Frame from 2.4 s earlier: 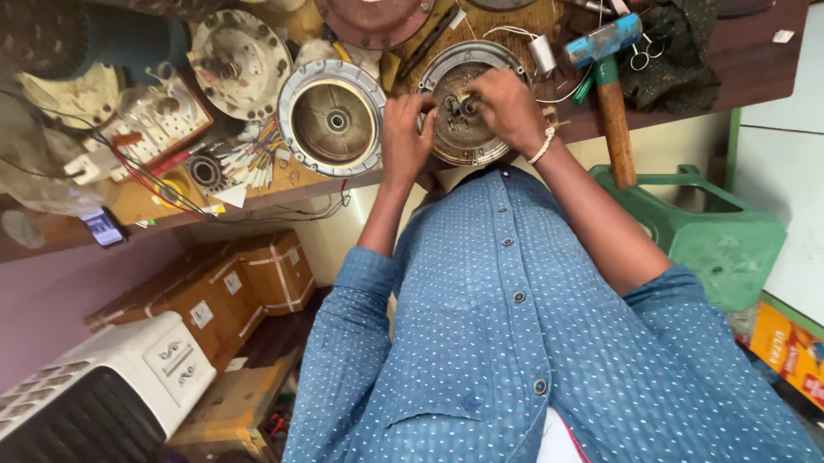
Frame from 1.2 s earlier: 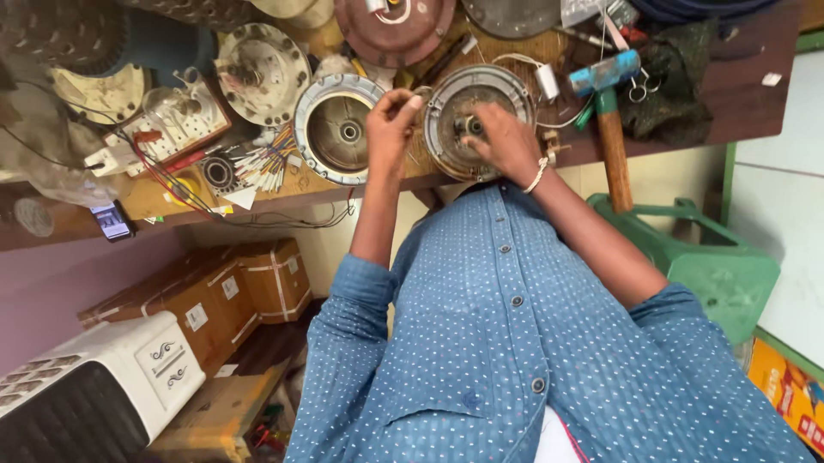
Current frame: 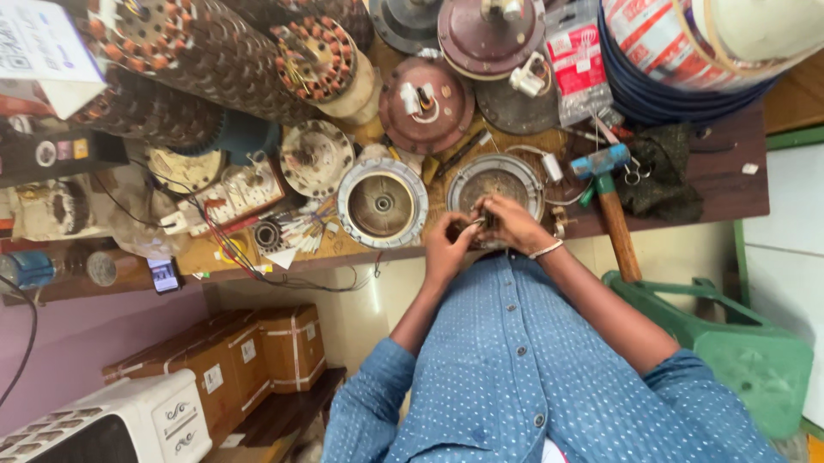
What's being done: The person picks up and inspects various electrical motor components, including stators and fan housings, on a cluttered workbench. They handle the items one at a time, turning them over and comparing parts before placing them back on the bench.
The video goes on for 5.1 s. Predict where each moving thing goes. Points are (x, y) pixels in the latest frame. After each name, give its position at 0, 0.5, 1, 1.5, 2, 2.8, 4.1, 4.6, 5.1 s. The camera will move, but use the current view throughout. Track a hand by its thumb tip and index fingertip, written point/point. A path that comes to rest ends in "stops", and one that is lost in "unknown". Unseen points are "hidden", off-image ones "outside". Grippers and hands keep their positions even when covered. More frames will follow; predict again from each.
small dark metal parts: (478, 221) (551, 187) hidden hidden hidden hidden hidden hidden hidden
small metal screws: hidden hidden hidden hidden hidden hidden (430, 254) (492, 200) hidden
left hand: (474, 230)/(467, 222) (450, 233)/(448, 229) (475, 236)/(465, 219) (470, 230)/(473, 223) (472, 237)/(477, 226) (474, 241)/(476, 233) (425, 255)/(426, 248) (490, 198)/(492, 195) (497, 164)/(490, 161)
right hand: (482, 203)/(474, 212) (535, 190)/(539, 184) unknown

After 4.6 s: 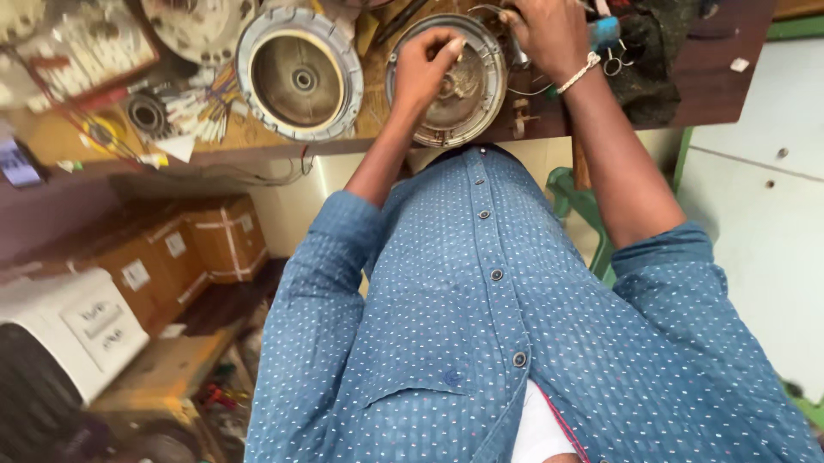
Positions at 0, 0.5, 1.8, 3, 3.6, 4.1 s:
left hand: (457, 44)/(459, 40) outside (398, 170)/(388, 158) (412, 388)/(411, 385) outside outside
right hand: (502, 20)/(506, 5) (554, 65)/(551, 59) (521, 135)/(512, 141) (493, 205)/(497, 216) (490, 229)/(501, 230) (508, 263)/(517, 255)

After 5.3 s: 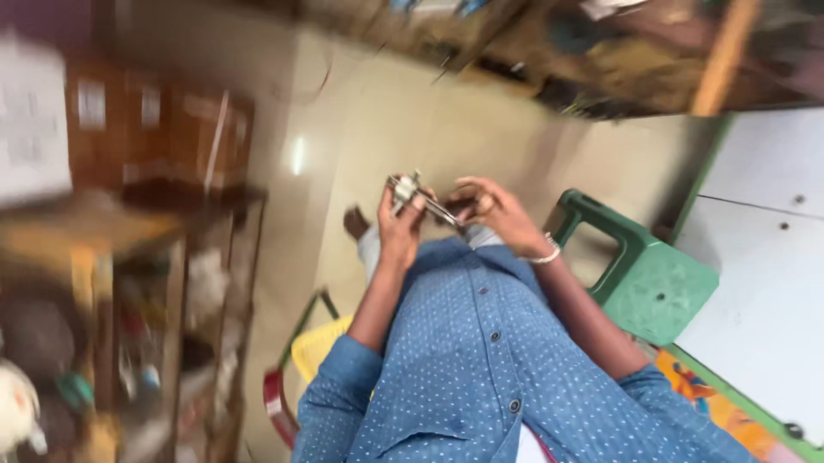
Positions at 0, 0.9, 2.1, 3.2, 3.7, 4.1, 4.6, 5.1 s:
threaded steel bearing puller: (422, 198) outside outside outside outside outside outside outside
left hand: (422, 202)/(408, 182) outside outside outside outside outside outside outside
right hand: (478, 213)/(468, 190) outside outside outside outside outside outside outside

